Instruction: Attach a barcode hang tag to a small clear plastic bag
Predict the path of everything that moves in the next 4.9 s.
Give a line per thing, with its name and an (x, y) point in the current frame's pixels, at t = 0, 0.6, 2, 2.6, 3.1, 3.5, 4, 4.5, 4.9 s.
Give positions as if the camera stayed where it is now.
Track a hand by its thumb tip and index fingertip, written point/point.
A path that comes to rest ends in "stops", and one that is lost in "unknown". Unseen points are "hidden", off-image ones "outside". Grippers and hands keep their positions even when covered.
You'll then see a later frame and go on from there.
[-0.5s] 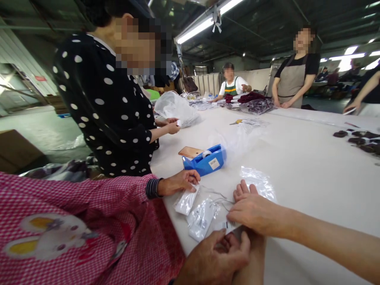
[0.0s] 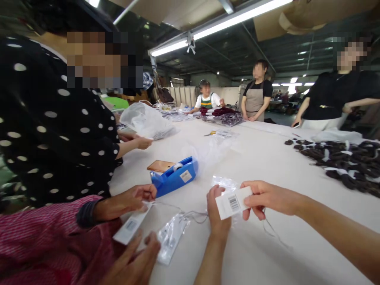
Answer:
white barcode hang tag with string: (234, 203) (267, 226) (279, 215) (300, 199) (347, 205) (312, 214) (314, 211) (315, 217) (329, 208)
small clear plastic bag: hidden hidden hidden (245, 209) (276, 224) (276, 218) (282, 203) (284, 211) (278, 220)
right hand: (247, 205)/(241, 205) (270, 225)/(274, 234) (284, 219)/(287, 229) (301, 205)/(300, 215) (334, 206)/(323, 207) (303, 211)/(294, 210) (306, 208)/(296, 207) (307, 214)/(295, 211) (323, 207)/(313, 212)

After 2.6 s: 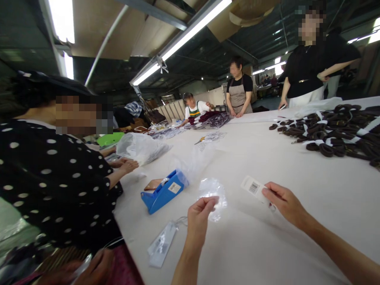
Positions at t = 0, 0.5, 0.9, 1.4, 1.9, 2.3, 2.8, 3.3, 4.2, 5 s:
white barcode hang tag with string: (254, 188) (270, 187) (261, 199) (262, 197) (261, 202) (265, 193) (268, 189) (271, 192) (262, 209) (261, 210)
small clear plastic bag: (217, 209) (234, 216) (237, 211) (244, 196) (243, 203) (237, 212) (241, 211) (246, 218) (251, 225) (248, 225)
left hand: (214, 200)/(218, 201) (234, 213)/(233, 217) (227, 209)/(231, 214) (220, 200)/(216, 189) (238, 206)/(239, 208) (240, 210)/(236, 214) (244, 217)/(237, 220) (250, 228)/(240, 227) (252, 230)/(244, 229) (248, 220)/(253, 222)
right hand: (263, 192)/(266, 201) (271, 189)/(266, 192) (259, 198)/(254, 199) (262, 195)/(257, 196) (260, 200)/(253, 200) (268, 192)/(263, 198) (277, 189)/(267, 185) (285, 191)/(272, 190) (280, 209)/(267, 209) (275, 208)/(262, 208)

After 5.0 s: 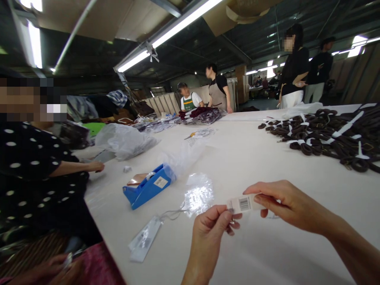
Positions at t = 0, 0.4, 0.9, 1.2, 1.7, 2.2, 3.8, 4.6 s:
white barcode hang tag with string: (245, 203) (247, 208) (246, 205) (248, 212) (249, 218) (239, 218) (229, 224) (148, 241)
small clear plastic bag: (232, 217) (231, 218) (234, 221) (234, 220) (243, 223) (235, 231) (231, 232) (146, 244)
left hand: (232, 212)/(237, 215) (231, 204)/(232, 200) (234, 215)/(230, 202) (231, 212)/(230, 204) (243, 219)/(239, 208) (235, 218)/(230, 207) (233, 236)/(225, 218) (156, 238)/(154, 238)
right hand: (258, 200)/(245, 201) (258, 202)/(248, 208) (258, 200)/(247, 202) (260, 205)/(249, 211) (257, 209)/(248, 216) (246, 202)/(249, 206) (236, 221)/(239, 226) (243, 225)/(238, 221)

